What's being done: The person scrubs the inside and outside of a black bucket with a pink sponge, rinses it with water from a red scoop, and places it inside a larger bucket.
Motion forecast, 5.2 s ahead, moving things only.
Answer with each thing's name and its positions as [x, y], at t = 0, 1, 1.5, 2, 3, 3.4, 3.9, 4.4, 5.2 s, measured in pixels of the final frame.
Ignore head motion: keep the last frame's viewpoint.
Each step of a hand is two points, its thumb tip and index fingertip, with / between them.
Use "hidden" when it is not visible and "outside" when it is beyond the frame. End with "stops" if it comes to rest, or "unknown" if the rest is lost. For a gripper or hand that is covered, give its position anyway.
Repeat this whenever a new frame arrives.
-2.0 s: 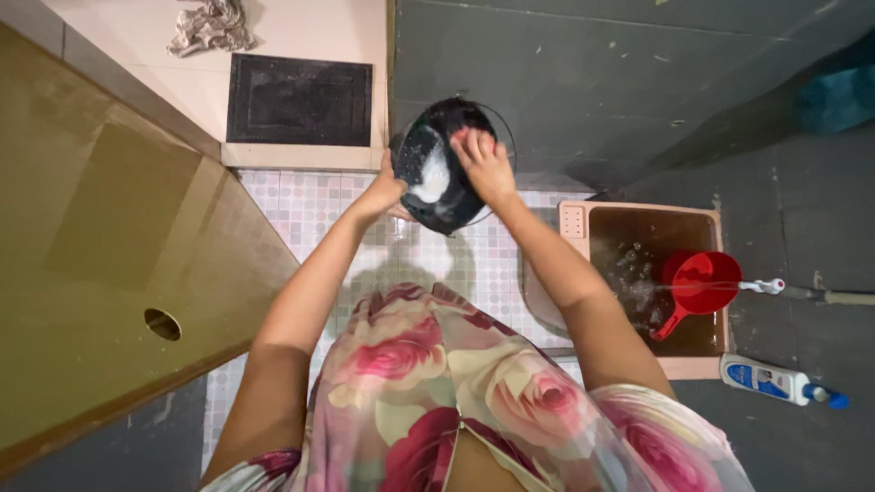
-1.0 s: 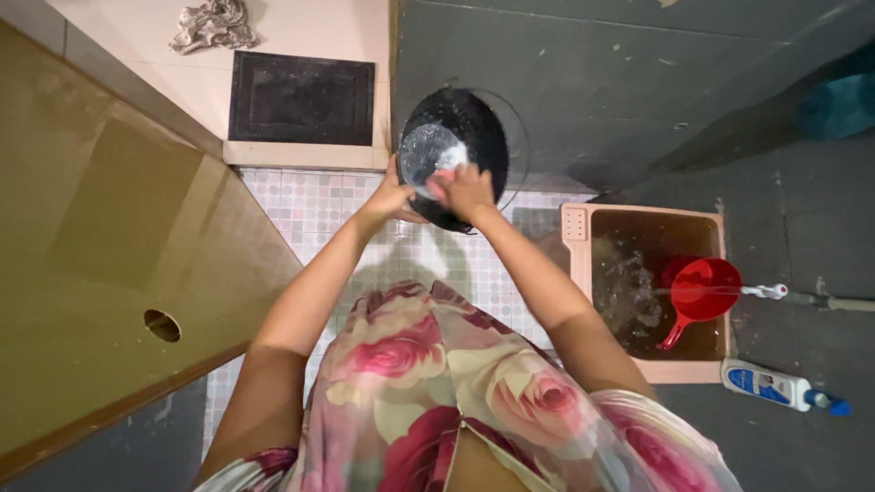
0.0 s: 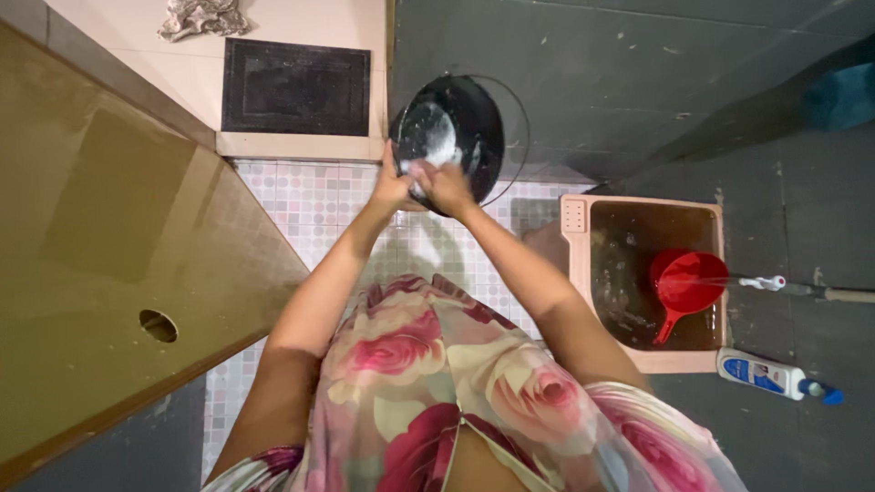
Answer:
small black bucket with wire handle: [447, 144] [427, 147] [419, 155] [454, 163] [632, 158] [662, 161] [671, 206] [677, 241] [686, 299]
pink scrubbing sponge: [422, 174] [464, 160] [453, 182] [421, 189] [617, 194] [651, 191] [641, 187] [659, 245] hidden
left hand: [414, 171]/[388, 134] [395, 185]/[383, 145] [394, 188]/[379, 156] [421, 179]/[406, 151] [591, 167]/[576, 156] [625, 154]/[610, 133] [654, 170]/[651, 160] [665, 229]/[662, 194] [647, 290]/[655, 286]
right hand: [420, 173]/[418, 162] [454, 173]/[457, 148] [443, 187]/[446, 175] [424, 187]/[418, 178] [610, 187]/[609, 188] [639, 189]/[644, 189] [641, 187]/[635, 189] [637, 257]/[651, 234] [652, 291]/[645, 283]

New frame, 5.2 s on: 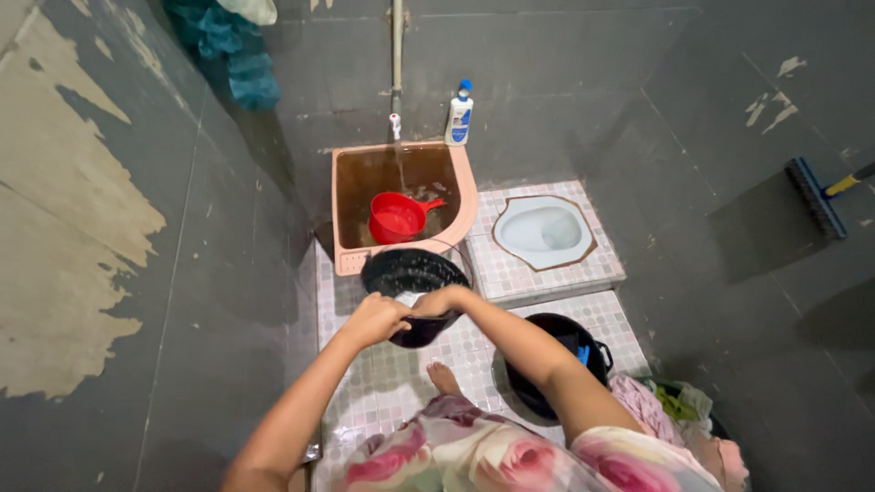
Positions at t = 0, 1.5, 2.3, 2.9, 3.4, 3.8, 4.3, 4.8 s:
small black bucket with wire handle: [414, 294] [352, 281] [361, 277] [342, 266] [340, 297] [362, 349] [403, 335] [371, 316]
pink scrubbing sponge: hidden [394, 282] [409, 245] [392, 254] [361, 307] [407, 307] [446, 290] [428, 276]
left hand: [407, 328]/[404, 320] [373, 268]/[378, 285] [377, 281]/[376, 291] [331, 236]/[343, 227] [345, 297]/[346, 297] [399, 359]/[396, 360] [434, 369]/[434, 368] [410, 357]/[407, 354]
right hand: [411, 306]/[406, 305] [397, 288]/[405, 264] [400, 265]/[406, 244] [380, 270]/[394, 248] [370, 305]/[375, 280] [407, 308]/[405, 300] [455, 292]/[441, 288] [429, 273]/[427, 286]

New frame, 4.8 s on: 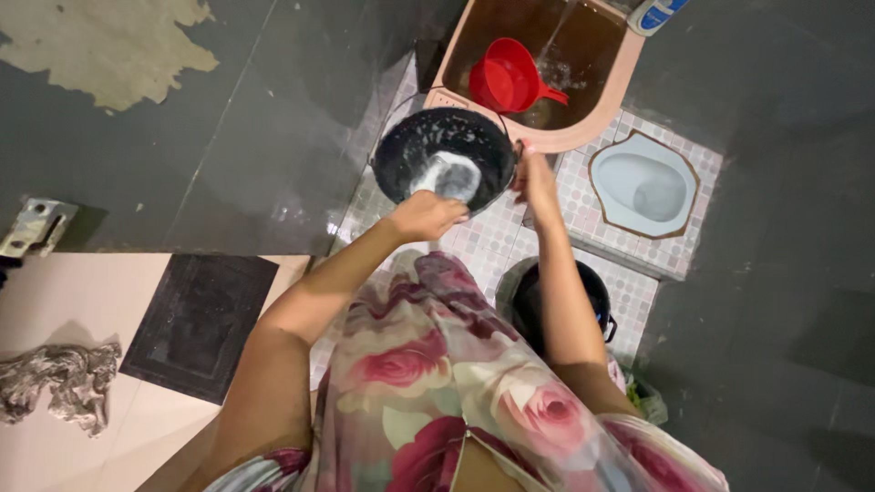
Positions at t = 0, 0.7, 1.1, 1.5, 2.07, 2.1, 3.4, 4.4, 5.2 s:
small black bucket with wire handle: [446, 161] [424, 147] [425, 153] [428, 169] [424, 175] [418, 177] [344, 212] [357, 220] [341, 221]
pink scrubbing sponge: [526, 150] [469, 111] [448, 135] [454, 149] [465, 114] [465, 119] [386, 223] [337, 152] [369, 160]
left hand: [464, 225]/[462, 219] [441, 154]/[445, 143] [448, 169]/[444, 168] [457, 192]/[449, 196] [474, 220]/[470, 211] [471, 218]/[465, 212] [309, 229]/[332, 225] [388, 227]/[392, 243] [403, 254]/[394, 253]
right hand: [530, 147]/[518, 160] [457, 130]/[465, 106] [455, 141]/[457, 112] [461, 148]/[457, 121] [471, 107]/[454, 102] [472, 108]/[456, 100] [385, 230]/[373, 210] [338, 152]/[330, 150] [357, 158]/[366, 174]

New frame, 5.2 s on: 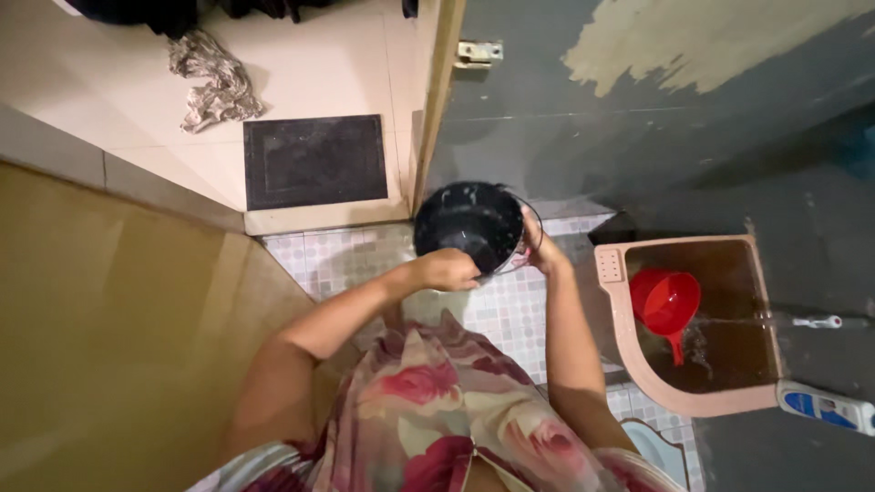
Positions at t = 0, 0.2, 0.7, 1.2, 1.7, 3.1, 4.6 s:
small black bucket with wire handle: [469, 227] [479, 230] [526, 220] [549, 212] [548, 226] [534, 225] [509, 221]
pink scrubbing sponge: [525, 223] [539, 229] [538, 238] [577, 211] [595, 212] [556, 223] [512, 220]
left hand: [477, 291]/[470, 283] [470, 292]/[474, 281] [522, 213]/[537, 223] [543, 223]/[541, 223] [535, 254]/[543, 247] [522, 271]/[527, 266] [476, 171]/[526, 192]
right hand: [524, 213]/[511, 226] [527, 230]/[525, 213] [517, 248]/[543, 223] [571, 221]/[600, 199] [577, 222]/[598, 207] [568, 228]/[581, 206] [511, 236]/[523, 209]

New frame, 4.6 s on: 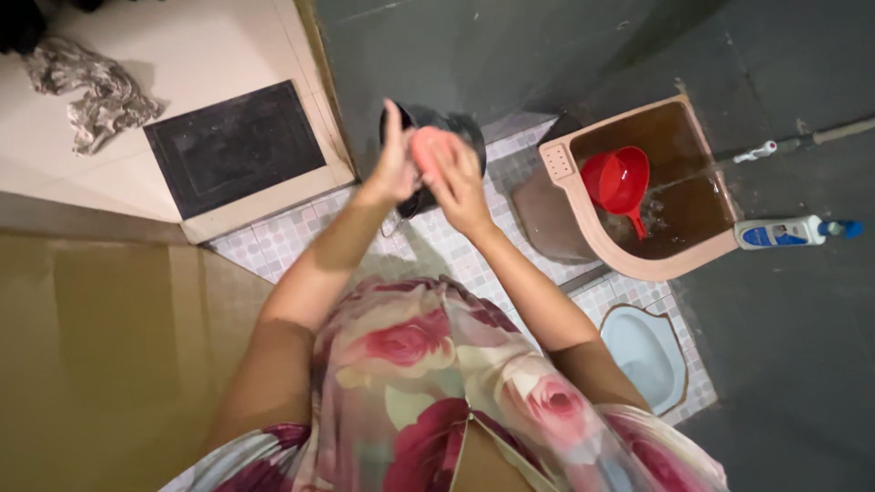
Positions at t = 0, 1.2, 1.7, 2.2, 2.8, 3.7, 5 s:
small black bucket with wire handle: [432, 153] [419, 164] [361, 169] [378, 195] [440, 213] [454, 292] [444, 281]
pink scrubbing sponge: [432, 150] [417, 89] [382, 128] [368, 128] [408, 177] [435, 254] [445, 240]
left hand: [380, 106]/[442, 117] [403, 148]/[393, 169] [354, 155]/[343, 175] [362, 186]/[353, 205] [431, 231]/[437, 243] [446, 346]/[438, 325] [440, 337]/[430, 319]
right hand: [435, 168]/[441, 136] [424, 101]/[419, 80] [389, 134]/[381, 106] [373, 139]/[357, 119] [430, 188]/[406, 174] [448, 250]/[424, 243] [457, 239]/[437, 230]

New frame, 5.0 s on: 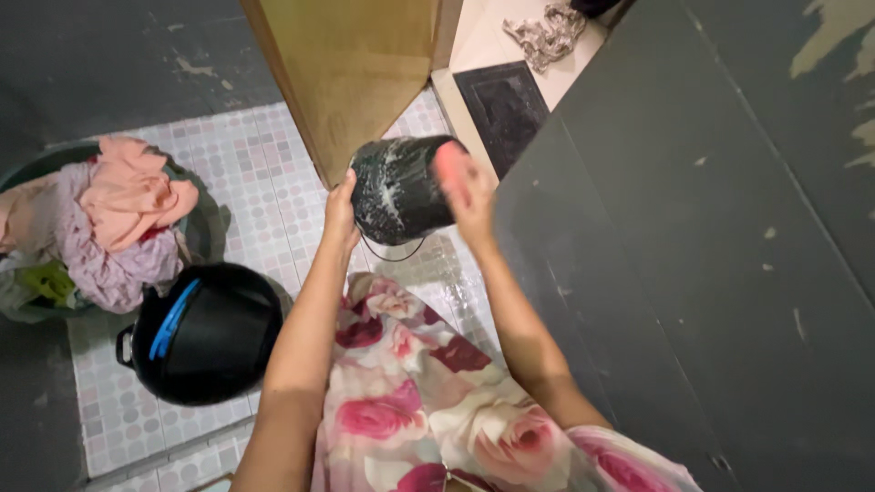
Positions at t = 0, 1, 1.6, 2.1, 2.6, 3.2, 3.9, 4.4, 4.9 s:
small black bucket with wire handle: [406, 189] [425, 201] [427, 204] [428, 195] [426, 199] [447, 187] [448, 214] [454, 228] [461, 229]
pink scrubbing sponge: [453, 168] [493, 167] [497, 174] [466, 184] [482, 184] [523, 191] [507, 193] [466, 175] [496, 164]
left hand: [351, 174]/[369, 173] [368, 180]/[385, 181] [368, 184]/[387, 183] [373, 177]/[391, 180] [368, 179]/[386, 178] [383, 199]/[402, 192] [405, 188]/[408, 204] [438, 228]/[419, 243] [449, 245]/[433, 252]
right hand: [453, 180]/[463, 160] [474, 186]/[483, 169] [477, 194]/[491, 172] [473, 193]/[487, 171] [472, 203]/[487, 181] [500, 208]/[520, 193] [508, 189]/[493, 177] [480, 179]/[480, 164] [495, 170]/[492, 158]

